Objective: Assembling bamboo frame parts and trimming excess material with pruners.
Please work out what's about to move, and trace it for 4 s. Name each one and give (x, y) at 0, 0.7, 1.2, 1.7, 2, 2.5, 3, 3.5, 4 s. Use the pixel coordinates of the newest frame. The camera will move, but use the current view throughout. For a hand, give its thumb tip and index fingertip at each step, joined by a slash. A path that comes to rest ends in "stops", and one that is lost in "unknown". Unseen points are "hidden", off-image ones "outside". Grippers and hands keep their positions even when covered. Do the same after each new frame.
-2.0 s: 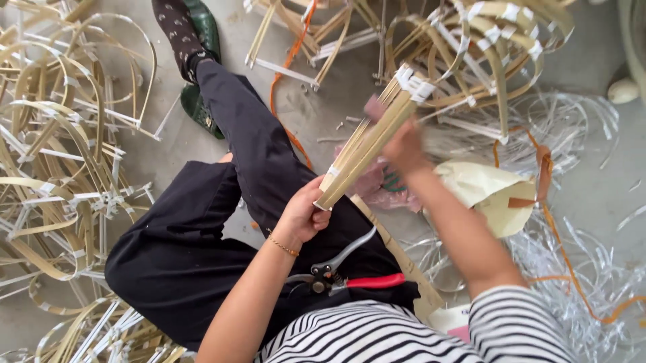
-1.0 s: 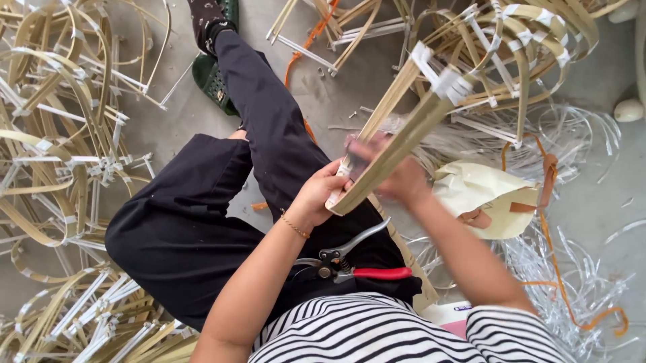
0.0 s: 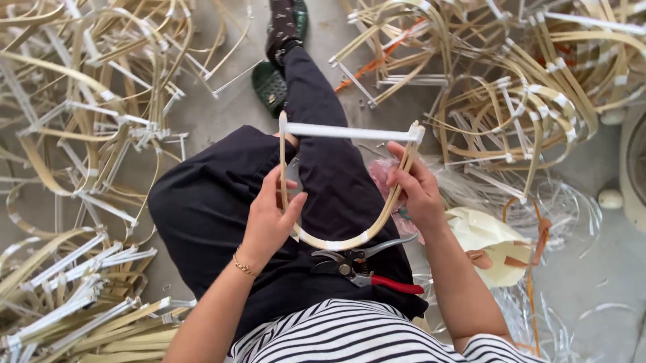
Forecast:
red-handled pruners: (361, 270) (361, 270) (362, 265) (386, 236) (358, 235) (350, 230) (355, 253) stops
bunch of U-shaped bamboo frames: (348, 182) (310, 221) (276, 262) (278, 313) (277, 314) (297, 310) (56, 157) hidden hidden
left hand: (301, 197)/(285, 168) (226, 197)/(261, 192) (317, 186)/(326, 193) (300, 214)/(315, 199) (301, 222)/(314, 211) (308, 223)/(318, 217) (139, 150)/(144, 141) (194, 162)/(185, 157) (193, 167)/(185, 165)
right hand: (400, 173)/(393, 148) (373, 190)/(359, 173) (381, 285)/(358, 243) (404, 260)/(374, 244) (379, 275)/(352, 219) (357, 261)/(343, 214) (379, 266)/(361, 224) (385, 64)/(397, 31) (390, 91)/(397, 83)

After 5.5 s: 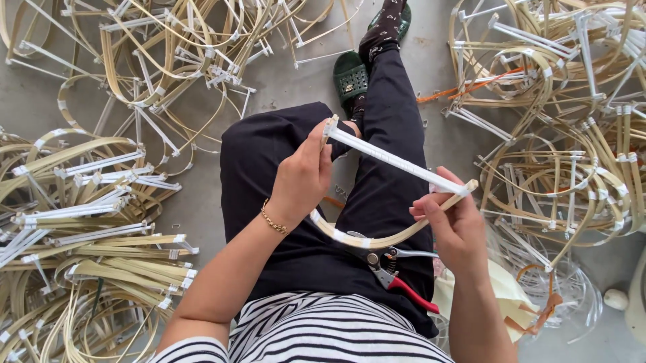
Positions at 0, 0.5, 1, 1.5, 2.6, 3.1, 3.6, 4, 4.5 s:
bunch of U-shaped bamboo frames: (384, 190) (400, 196) (254, 75) (441, 200) hidden hidden hidden hidden hidden
bunch of U-shaped bamboo frames: hidden hidden hidden hidden (490, 106) (476, 202) (477, 181) (357, 163) (342, 164)
left hand: (331, 149)/(327, 120) (343, 166)/(348, 132) (190, 65)/(189, 49) (356, 173)/(352, 148) (384, 239)/(401, 229) unknown
right hand: (430, 203)/(440, 173) (446, 200)/(455, 172) (436, 213)/(441, 182) (407, 192)/(406, 170) (488, 127)/(500, 121) (518, 200)/(515, 201) (548, 197)/(529, 191) (416, 247)/(382, 234) (405, 217)/(415, 186)

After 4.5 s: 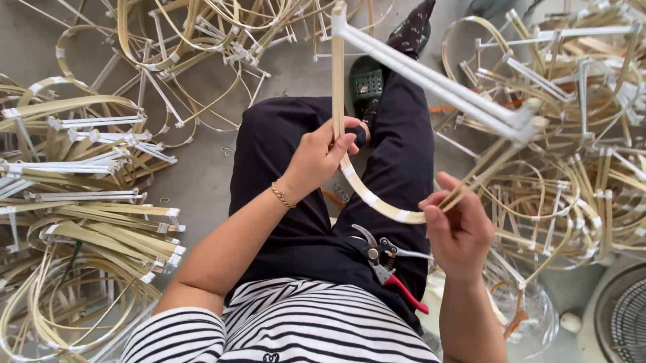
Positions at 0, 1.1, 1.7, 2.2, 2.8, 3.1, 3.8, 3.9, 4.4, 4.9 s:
bunch of U-shaped bamboo frames: (419, 126) (413, 177) (395, 186) (382, 211) (364, 173) (382, 155) outside stops
bunch of U-shaped bamboo frames: hidden hidden hidden (481, 124) (481, 124) (481, 124) (481, 124) (477, 111) (478, 127) (482, 128)
left hand: (352, 138)/(357, 124) (366, 192)/(371, 156) (355, 143)/(359, 130) (333, 121)/(356, 121) (326, 80)/(347, 103) (360, 91)/(367, 120) (294, 12)/(305, 16) (326, 43)/(332, 49) (343, 103)/(339, 88) (343, 109)/(337, 94)
right hand: (428, 207)/(443, 179) (473, 208)/(474, 182) (435, 230)/(442, 201) (444, 246)/(425, 241) (437, 224)/(414, 229) (448, 176)/(424, 184) (496, 106)/(496, 104) (485, 112)/(484, 110) (479, 97)/(479, 95) (493, 96)/(491, 98)

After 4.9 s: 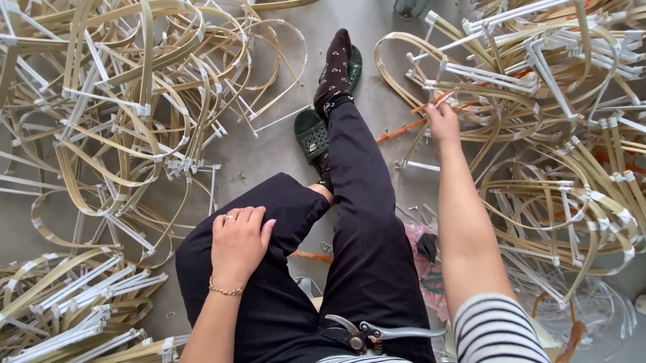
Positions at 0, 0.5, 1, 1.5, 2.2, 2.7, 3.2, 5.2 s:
bunch of U-shaped bamboo frames: (439, 131) (328, 209) (334, 241) (329, 263) (306, 260) (310, 245) hidden hidden
bunch of U-shaped bamboo frames: hidden hidden hidden hidden hidden (550, 244) (588, 216) outside
left hand: (271, 224)/(260, 212) (240, 207)/(280, 213) (243, 266)/(261, 286) (246, 265)/(248, 244) (204, 255)/(218, 230) (215, 224)/(236, 231) unknown
right hand: (429, 107)/(429, 107) (359, 306)/(321, 300) (392, 267)/(375, 249) (371, 315)/(360, 290) outside/(346, 338) (356, 290)/(348, 285) (578, 191)/(614, 185) unknown

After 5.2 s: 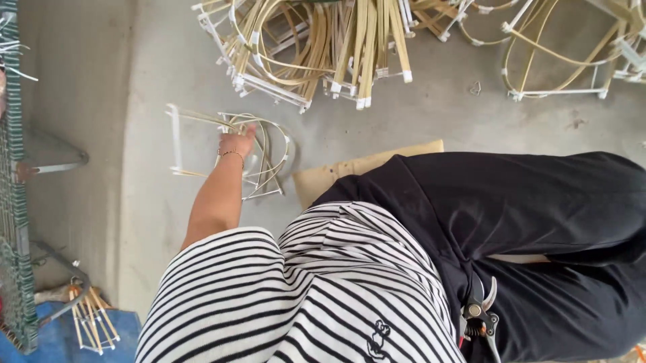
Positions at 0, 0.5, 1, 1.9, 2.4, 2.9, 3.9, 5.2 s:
left hand: (248, 130)/(231, 132) (533, 159)/(515, 157) (600, 234)/(587, 240) outside outside outside outside outside

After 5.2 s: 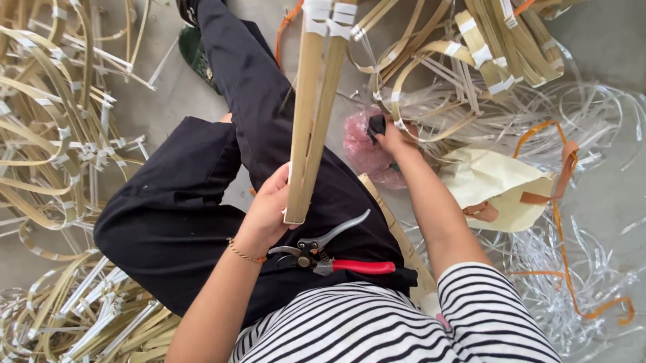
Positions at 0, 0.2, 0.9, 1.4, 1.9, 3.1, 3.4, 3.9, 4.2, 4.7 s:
dark scouring cloth: (376, 126) (377, 131) (348, 92) (345, 115) (343, 139) (337, 149) (377, 144) (341, 156) (360, 145) (357, 145)
bunch of U-shaped bamboo frames: (317, 109) (324, 108) (356, 116) (338, 120) (423, 91) (366, 127) (371, 128) (372, 115) (342, 134) (343, 193)
left hand: (301, 179)/(310, 171) (301, 180)/(311, 172) (316, 190)/(327, 168) (313, 187)/(320, 177) (298, 188)/(306, 154) (325, 186)/(338, 167) (329, 183)/(343, 167) (328, 178)/(341, 165) (332, 184)/(344, 160) (330, 186)/(342, 159)
right hand: (376, 134)/(386, 112) (381, 139)/(388, 123) (338, 98)/(362, 72) (329, 116)/(341, 89) (358, 145)/(353, 120) (342, 144)/(343, 125) (358, 145)/(352, 117) (339, 156)/(348, 141) (350, 146)/(354, 135) (346, 152)/(354, 130)

